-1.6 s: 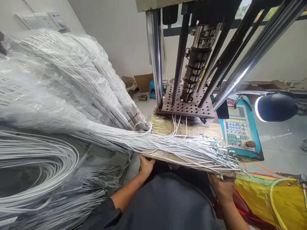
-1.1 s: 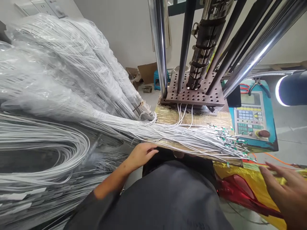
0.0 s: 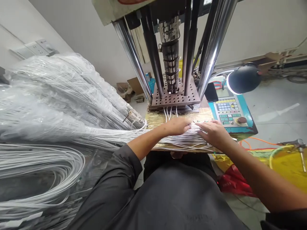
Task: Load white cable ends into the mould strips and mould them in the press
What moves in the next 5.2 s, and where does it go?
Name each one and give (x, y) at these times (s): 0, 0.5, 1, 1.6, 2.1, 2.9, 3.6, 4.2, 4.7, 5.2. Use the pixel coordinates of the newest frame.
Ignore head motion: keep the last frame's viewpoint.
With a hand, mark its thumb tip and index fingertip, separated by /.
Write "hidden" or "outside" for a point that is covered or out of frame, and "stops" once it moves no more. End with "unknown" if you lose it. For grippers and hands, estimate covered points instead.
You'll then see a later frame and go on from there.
small bunch of white cables with green tips: hidden (192, 117) (215, 128) (204, 126) (203, 124) (198, 112) (203, 126) (203, 132) (208, 146) (209, 116)
left hand: (190, 129)/(187, 130) (194, 124)/(189, 127) (210, 136)/(201, 135) (206, 126)/(201, 129) (206, 124)/(197, 126) (199, 117)/(194, 122) (204, 127)/(200, 132) (205, 139)/(204, 143) (201, 149)/(204, 148) (210, 121)/(202, 128)
right hand: (200, 130)/(195, 125) (213, 135)/(227, 116) (228, 130)/(235, 118) (204, 130)/(206, 121) (202, 127)/(206, 123) (203, 128)/(205, 125) (205, 129)/(206, 124) (205, 123)/(205, 123) (195, 115)/(196, 117) unknown

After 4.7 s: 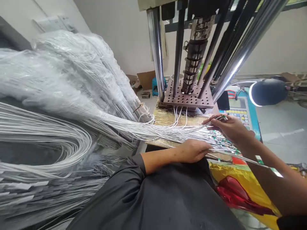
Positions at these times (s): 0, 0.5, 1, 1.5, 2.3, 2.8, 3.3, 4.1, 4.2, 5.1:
small bunch of white cables with green tips: (218, 150) (227, 120) (229, 115) hidden hidden hidden hidden hidden hidden hidden
set of four white cables: (179, 117) (179, 117) (179, 117) (179, 117) (179, 117) (179, 116) (183, 116) (172, 116) (172, 115) (175, 109)
left hand: (210, 152)/(212, 152) (228, 126)/(216, 132) (236, 119)/(234, 121) (161, 136)/(162, 126) (176, 128)/(170, 125) (177, 125)/(174, 124) (186, 124)/(184, 121) (178, 107)/(178, 108) (181, 111)/(179, 111) (160, 112)/(163, 111)

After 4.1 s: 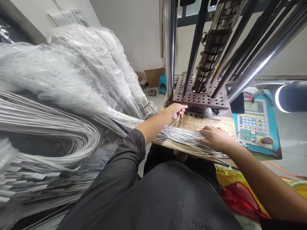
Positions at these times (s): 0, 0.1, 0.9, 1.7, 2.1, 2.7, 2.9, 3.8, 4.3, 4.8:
small bunch of white cables with green tips: hidden hidden hidden (164, 126) (166, 126) (178, 127) (182, 125) (210, 144) (220, 141) (212, 138)
set of four white cables: (180, 117) (180, 116) (184, 109) (187, 111) stops
left hand: (188, 108)/(187, 109) (190, 112)/(188, 112) (168, 112)/(170, 110) (162, 129)/(167, 128) (164, 131)/(164, 131) (174, 130)/(170, 130) (176, 121)/(170, 124) (185, 154)/(176, 149) (233, 153)/(221, 155) (223, 145)/(214, 149)
right hand: (197, 137)/(197, 133) (191, 137)/(191, 129) (166, 135)/(169, 129) (165, 130)/(166, 132) (171, 130)/(168, 127) (178, 131)/(176, 129) (185, 133)/(187, 125) (243, 129)/(227, 135) (273, 153)/(251, 131) (228, 134)/(213, 127)

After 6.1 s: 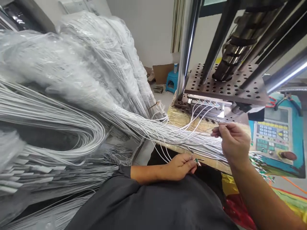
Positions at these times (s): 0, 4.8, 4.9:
small bunch of white cables with green tips: (193, 160) (134, 123) (134, 122)
left hand: (197, 162)/(196, 169) (135, 113)/(136, 123) (134, 113)/(136, 123)
right hand: (219, 125)/(218, 125) (162, 127)/(156, 125) (151, 119)/(147, 119)

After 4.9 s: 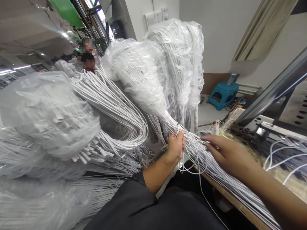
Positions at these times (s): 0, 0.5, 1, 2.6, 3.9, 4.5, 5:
small bunch of white cables with green tips: (180, 137) (177, 133) (176, 135) (175, 144) (228, 184) outside (212, 220)
left hand: (184, 129)/(181, 138) (183, 130)/(181, 138) (182, 131)/(180, 137) (181, 140)/(178, 137) (235, 187)/(234, 196) outside outside
right hand: (208, 145)/(199, 141) (180, 127)/(181, 132) (181, 121)/(183, 126) (246, 99)/(272, 108) (271, 200)/(271, 171) outside (262, 199)/(255, 192)

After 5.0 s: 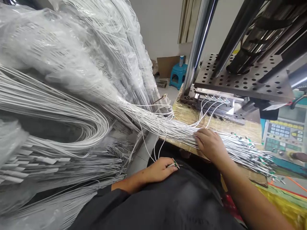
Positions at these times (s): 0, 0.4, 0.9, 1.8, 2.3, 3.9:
small bunch of white cables with green tips: (173, 165) (166, 142) (160, 144) (149, 156) (209, 130) (300, 177)
left hand: (178, 168)/(178, 169) (169, 142)/(169, 147) (162, 144)/(165, 143) (155, 160)/(165, 161) (202, 129)/(211, 126) (296, 179)/(273, 176)
right hand: (196, 137)/(194, 135) (194, 128)/(194, 130) (180, 138)/(179, 138) (191, 142)/(189, 137) (210, 132)/(208, 130) (296, 187)/(285, 186)

